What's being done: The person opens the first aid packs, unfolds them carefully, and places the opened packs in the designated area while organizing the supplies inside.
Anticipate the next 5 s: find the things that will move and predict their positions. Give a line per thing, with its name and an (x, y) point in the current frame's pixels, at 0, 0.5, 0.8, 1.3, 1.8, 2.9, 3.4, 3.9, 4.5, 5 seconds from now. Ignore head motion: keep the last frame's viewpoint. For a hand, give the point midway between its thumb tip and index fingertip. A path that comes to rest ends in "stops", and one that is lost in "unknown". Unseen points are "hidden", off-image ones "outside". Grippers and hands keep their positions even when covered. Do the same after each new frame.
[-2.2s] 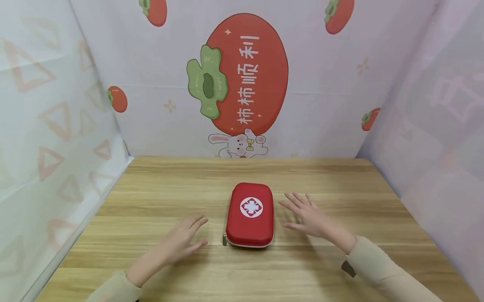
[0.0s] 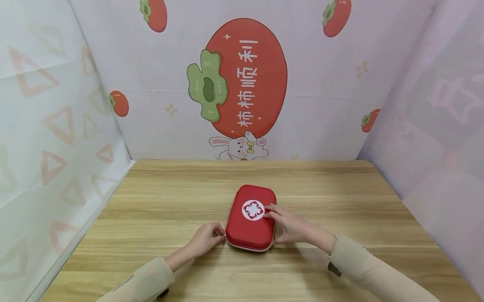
left hand: (224, 239) (220, 240) (220, 242) (218, 246) (226, 252) (214, 239) (206, 221) (206, 213) (208, 213) (207, 220)
right hand: (268, 232) (264, 235) (264, 234) (261, 236) (254, 234) (255, 234) (261, 236) (259, 241) stops

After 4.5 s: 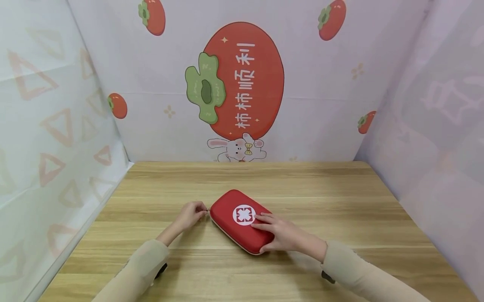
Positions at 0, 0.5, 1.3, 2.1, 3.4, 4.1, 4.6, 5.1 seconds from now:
left hand: (206, 214) (205, 220) (217, 234) (227, 249) (210, 220) (210, 215) (203, 225) (210, 241)
right hand: (256, 240) (255, 240) (249, 239) (243, 235) (245, 237) (247, 227) stops

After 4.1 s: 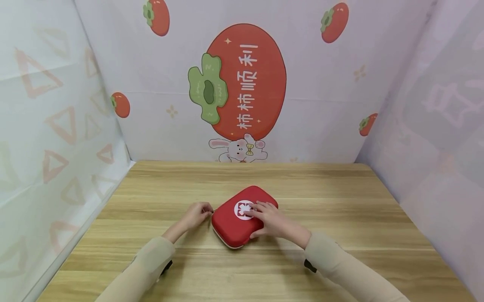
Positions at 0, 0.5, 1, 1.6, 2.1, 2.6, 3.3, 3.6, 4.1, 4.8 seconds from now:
left hand: (211, 215) (204, 224) (211, 241) (222, 255) (230, 260) (234, 258) (226, 236) (221, 217) (219, 206) (221, 217)
right hand: (248, 227) (247, 226) (247, 225) (246, 225) (246, 225) (247, 226) (261, 223) (268, 219) (270, 220) (263, 218)

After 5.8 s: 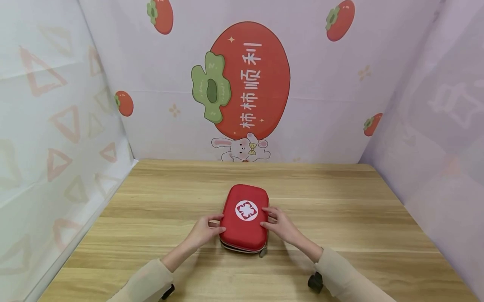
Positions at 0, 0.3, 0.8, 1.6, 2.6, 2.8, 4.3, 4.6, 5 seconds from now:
red zippered first aid case: (245, 218) (246, 216) (249, 215) (256, 216) (262, 219) (261, 219) (252, 229) stops
left hand: (225, 224) (227, 215) (249, 206) (261, 215) (222, 218) (219, 220) (203, 231) stops
right hand: (261, 217) (263, 217) (267, 208) (279, 199) (298, 203) (302, 207) (298, 224) (293, 219) (285, 230)

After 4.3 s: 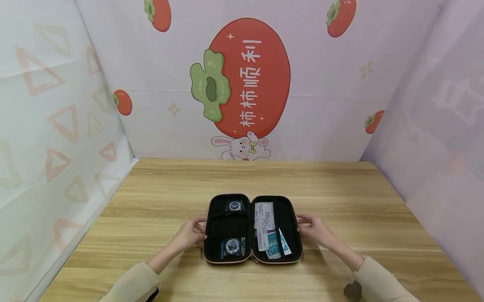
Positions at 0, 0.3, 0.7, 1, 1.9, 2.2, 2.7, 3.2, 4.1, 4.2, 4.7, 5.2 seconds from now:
bunch of small white and teal sachets: (265, 218) (265, 218) (265, 218) (265, 218) (265, 218) (265, 218) (265, 218) (266, 217) (267, 215) (271, 214) (277, 214) (281, 215)
right hand: (299, 223) (294, 218) (285, 230) (283, 233) (282, 238) (280, 240) (283, 225) (278, 214) (276, 213) (278, 212) (285, 209) (287, 211)

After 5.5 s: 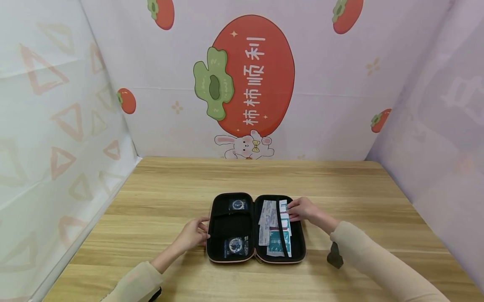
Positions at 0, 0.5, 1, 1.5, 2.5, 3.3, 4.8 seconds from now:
bunch of small white and teal sachets: (281, 215) (273, 216) (269, 216) stops
left hand: (207, 230) (207, 230) (207, 229) (208, 230) (211, 225) (236, 237) (241, 229)
right hand: (287, 212) (282, 213) (281, 216) (283, 216) (275, 235) (297, 224) (298, 229)

